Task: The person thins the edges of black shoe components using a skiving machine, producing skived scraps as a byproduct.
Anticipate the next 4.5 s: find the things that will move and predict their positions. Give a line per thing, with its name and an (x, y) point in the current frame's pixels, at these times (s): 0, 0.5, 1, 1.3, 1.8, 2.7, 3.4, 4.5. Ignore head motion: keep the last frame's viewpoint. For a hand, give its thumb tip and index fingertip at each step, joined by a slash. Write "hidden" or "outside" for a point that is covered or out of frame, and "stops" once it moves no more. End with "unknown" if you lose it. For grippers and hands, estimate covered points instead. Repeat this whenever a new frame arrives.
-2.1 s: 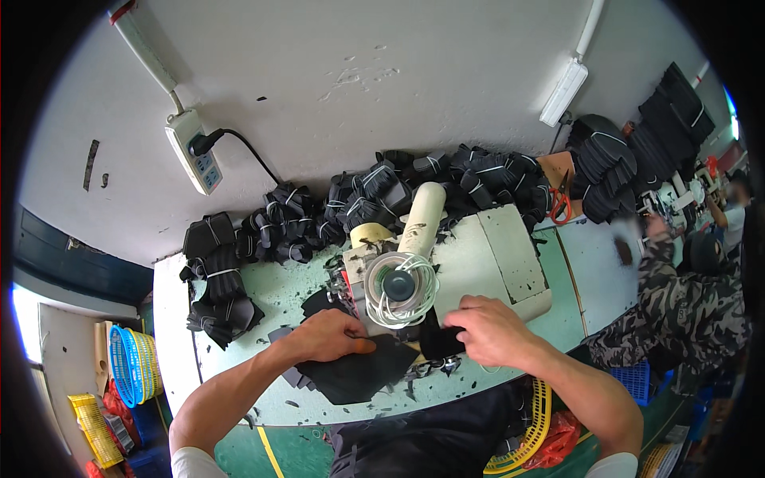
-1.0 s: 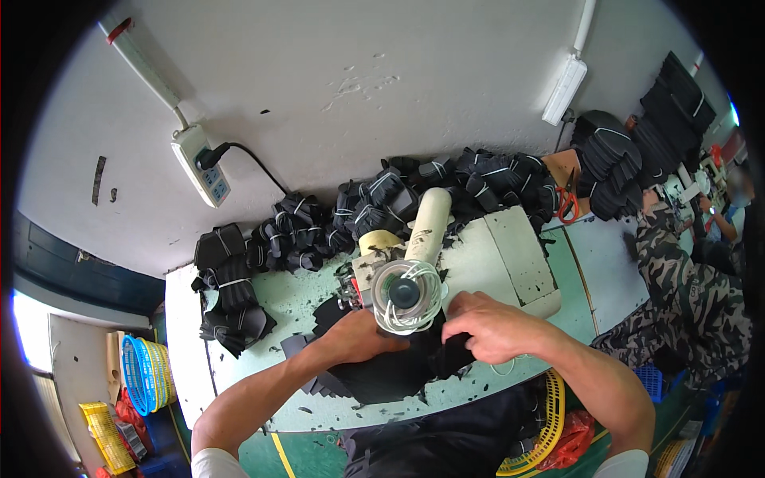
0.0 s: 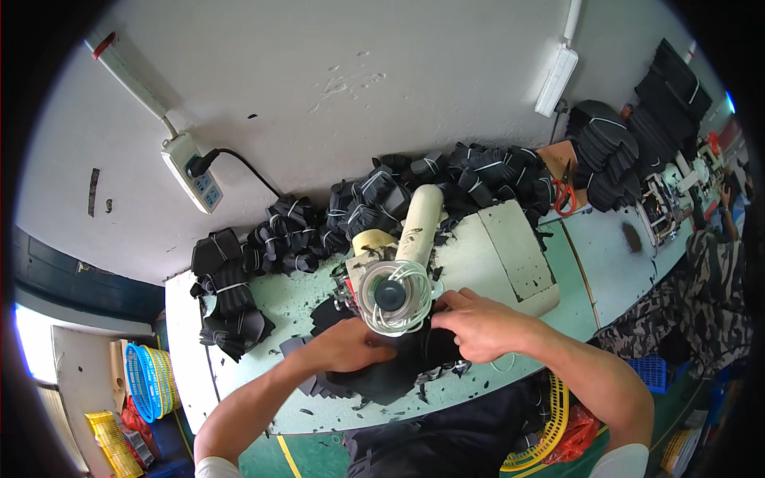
stack of black shoe pieces: (394, 366) (400, 364) (400, 365) (384, 372) (388, 371) (434, 351) (564, 285) (559, 321)
stack of black shoe pieces: (319, 320) (319, 320) (319, 320) (319, 320) (319, 320) (319, 320) (327, 353) (315, 337)
left hand: (391, 349)/(395, 331) (401, 343)/(400, 325) (398, 339)/(394, 327) (386, 351)/(384, 340) (383, 349)/(381, 343) (399, 339)/(393, 336) (318, 364)/(300, 364) (342, 354)/(313, 350)
right hand: (466, 339)/(440, 326) (470, 340)/(442, 330) (477, 339)/(446, 330) (483, 339)/(459, 328) (480, 337)/(458, 326) (471, 339)/(440, 329) (569, 287)/(570, 258) (346, 358)/(348, 328)

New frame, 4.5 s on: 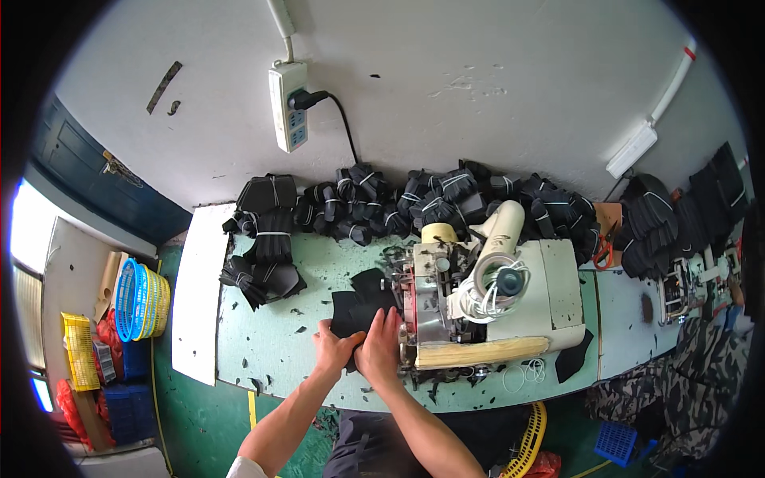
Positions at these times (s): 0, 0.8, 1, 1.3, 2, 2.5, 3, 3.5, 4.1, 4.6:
stack of black shoe pieces: (359, 308) (343, 328) (340, 348) (333, 344) (321, 339) (315, 329) (349, 371) (416, 388) (426, 373) (435, 366)
left hand: (362, 334)/(331, 322) (334, 352)/(326, 314) (321, 362)/(324, 322) (320, 364)/(318, 328) (326, 355)/(315, 314) (320, 344)/(315, 323) (323, 359)/(336, 301) (389, 373)/(402, 330) (423, 338)/(409, 334) (425, 337)/(411, 330)
right hand: (366, 339)/(379, 311) (355, 351)/(380, 315) (363, 353)/(369, 309) (354, 361)/(347, 316) (330, 331)/(331, 316) (328, 330)/(336, 312) (367, 388)/(362, 362) (414, 394)/(414, 374) (442, 377)/(434, 366) (449, 379)/(451, 362)

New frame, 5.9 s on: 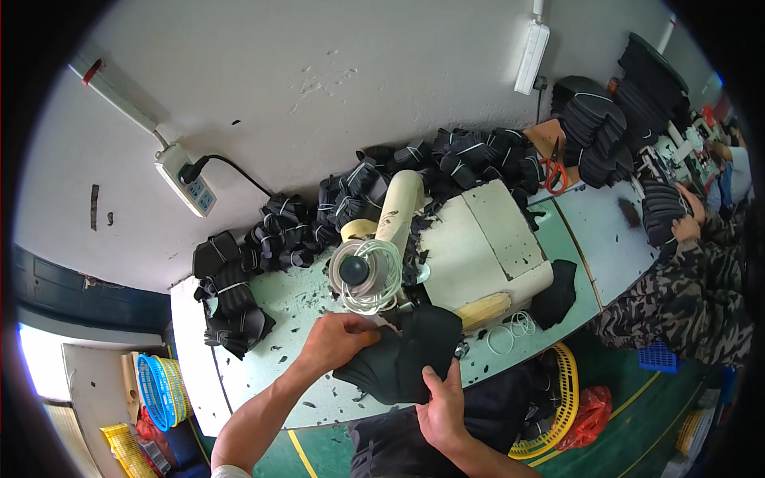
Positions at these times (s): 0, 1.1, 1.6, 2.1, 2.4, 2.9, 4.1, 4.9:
stack of black shoe pieces: (402, 356) (415, 351) (418, 352) (418, 357) (409, 356) (409, 353) (422, 350) (441, 359)
left hand: (378, 334)/(377, 328) (381, 334)/(381, 327) (387, 334)/(388, 328) (383, 344)/(389, 332) (379, 336)/(373, 330) (384, 332)/(377, 325) (381, 333)/(380, 327) (387, 373)/(380, 348)
right hand: (427, 368)/(434, 344) (435, 366)/(443, 345) (439, 367)/(445, 345) (442, 373)/(451, 348) (435, 370)/(444, 349) (436, 371)/(445, 345) (438, 375)/(450, 343) (441, 389)/(453, 355)

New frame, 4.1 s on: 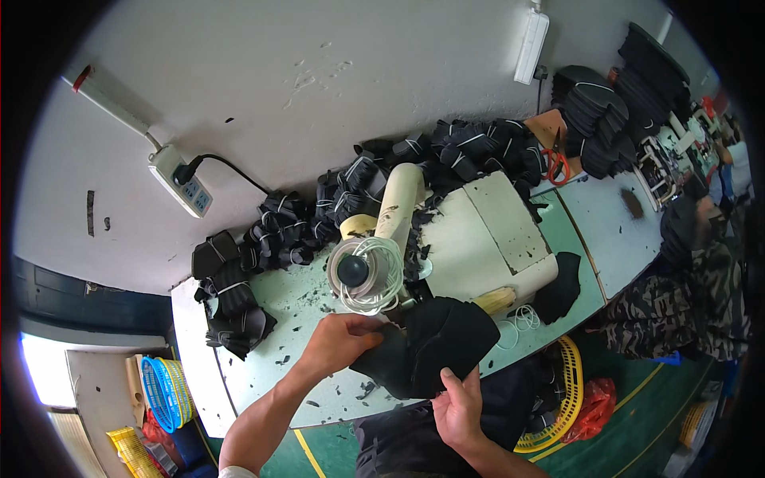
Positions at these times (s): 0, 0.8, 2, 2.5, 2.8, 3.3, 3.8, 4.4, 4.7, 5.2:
stack of black shoe pieces: (427, 347) (446, 356) (373, 372) (388, 365) (389, 359) (390, 365) (407, 355) (407, 357) (403, 362) (412, 356)
left hand: (385, 330)/(384, 323) (392, 371)/(384, 344) (380, 345)/(378, 325) (383, 335)/(383, 326) (381, 331)/(377, 321) (380, 325)/(375, 321) (380, 328)/(375, 317) stops
right hand: (444, 371)/(455, 339) (446, 385)/(458, 351) (380, 377)/(372, 364) (405, 365)/(389, 366) (406, 361)/(392, 359) (404, 372)/(393, 367) (413, 367)/(416, 354) (415, 370)/(421, 356) (409, 378)/(413, 360) (418, 371)/(418, 356)

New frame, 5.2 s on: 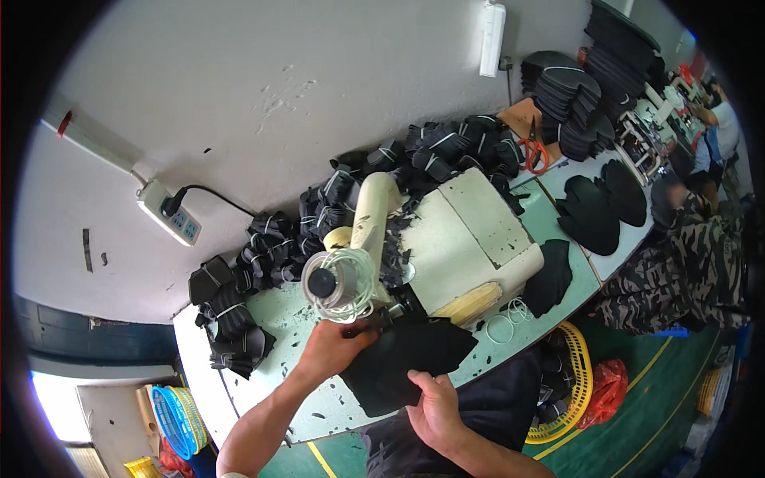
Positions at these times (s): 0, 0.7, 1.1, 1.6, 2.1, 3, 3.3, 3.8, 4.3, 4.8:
stack of black shoe pieces: (404, 361) (401, 363) (406, 363) (407, 360) (411, 363) (441, 406) (401, 408) (401, 420) (402, 432) (402, 444)
left hand: (371, 340)/(368, 331) (370, 338)/(366, 329) (373, 335)/(369, 328) (366, 338)/(366, 331) (361, 347)/(361, 332) (434, 442)/(423, 431) (382, 433)/(338, 386) outside/(405, 454) outside/(407, 462) (386, 448)/(393, 432)
right hand: (411, 374)/(410, 360) (412, 380)/(405, 368) (415, 380)/(408, 373) (417, 378)/(414, 370) (422, 384)/(416, 369) (414, 402)/(390, 387) (428, 435)/(405, 409) (413, 476)/(406, 464) outside/(408, 466) (299, 312)/(293, 287)

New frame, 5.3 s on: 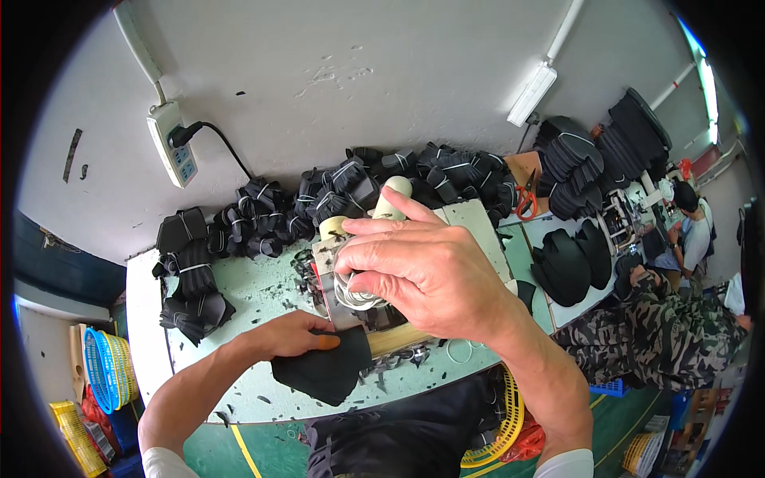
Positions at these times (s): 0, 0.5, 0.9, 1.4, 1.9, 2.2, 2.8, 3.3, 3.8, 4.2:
black shoe piece with grey underside: hidden hidden (392, 340) (418, 351) (399, 374) (402, 355) (398, 346) (392, 340) stops
left hand: (340, 343)/(336, 346) (344, 330)/(345, 332) (338, 344)/(336, 343) (338, 345)/(334, 345) (340, 338)/(335, 341) (349, 333)/(347, 334) (346, 339)/(345, 330) (345, 338)/(343, 332) (343, 337)/(347, 321) (342, 342)/(342, 321)
right hand: (356, 281)/(349, 265) (410, 329)/(403, 301) (421, 341)/(416, 330) (437, 361)/(433, 362) (418, 366)/(408, 360) (420, 341)/(409, 332) (423, 331)/(408, 320) (425, 330)/(404, 315) (429, 328)/(409, 317) (430, 329)/(410, 322)

